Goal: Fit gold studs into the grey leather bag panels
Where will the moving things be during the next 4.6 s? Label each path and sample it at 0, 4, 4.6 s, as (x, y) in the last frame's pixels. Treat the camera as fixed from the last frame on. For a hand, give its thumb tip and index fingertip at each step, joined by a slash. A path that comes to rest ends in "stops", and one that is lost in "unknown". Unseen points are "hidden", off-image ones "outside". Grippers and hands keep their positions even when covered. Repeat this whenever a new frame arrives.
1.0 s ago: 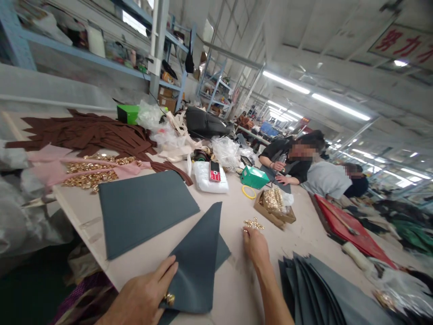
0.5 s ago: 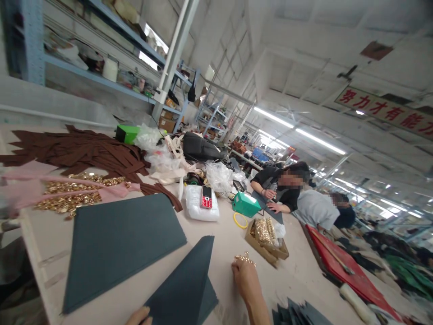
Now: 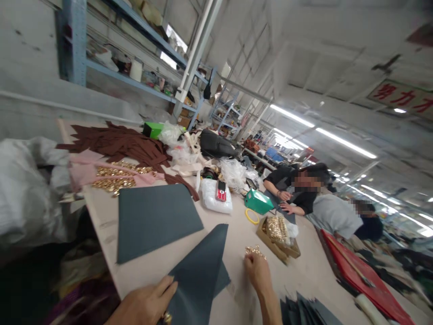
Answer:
grey leather panel: (156, 219) (156, 219) (159, 254)
handful of gold studs: (166, 318) (141, 283) (87, 292)
left hand: (149, 319)/(178, 286) (143, 296)/(148, 294) (115, 284)/(112, 288)

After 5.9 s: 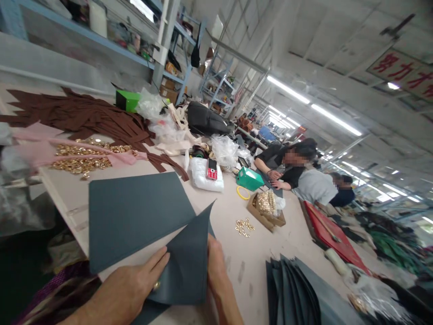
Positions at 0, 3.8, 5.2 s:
grey leather panel: (184, 266) (327, 312) (327, 312)
handful of gold studs: (156, 285) (184, 291) hidden
left hand: (137, 282)/(169, 256) (180, 300)/(187, 302) (127, 275)/(134, 275)
right hand: (208, 239)/(203, 238) (232, 306)/(231, 290) (136, 264)/(135, 265)

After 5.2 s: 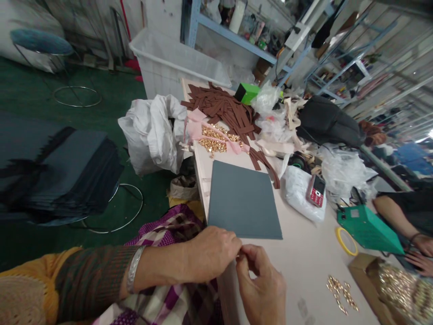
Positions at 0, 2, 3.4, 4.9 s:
grey leather panel: (244, 200) (269, 283) (273, 287) (279, 292)
handful of gold studs: hidden (244, 287) (246, 297) hidden
left hand: (229, 255)/(232, 258) (236, 275)/(259, 267) (246, 294)/(255, 280) (246, 293)/(255, 282)
right hand: (242, 254)/(238, 252) (288, 272)/(282, 269) (298, 276)/(290, 274) (258, 262)/(259, 264)

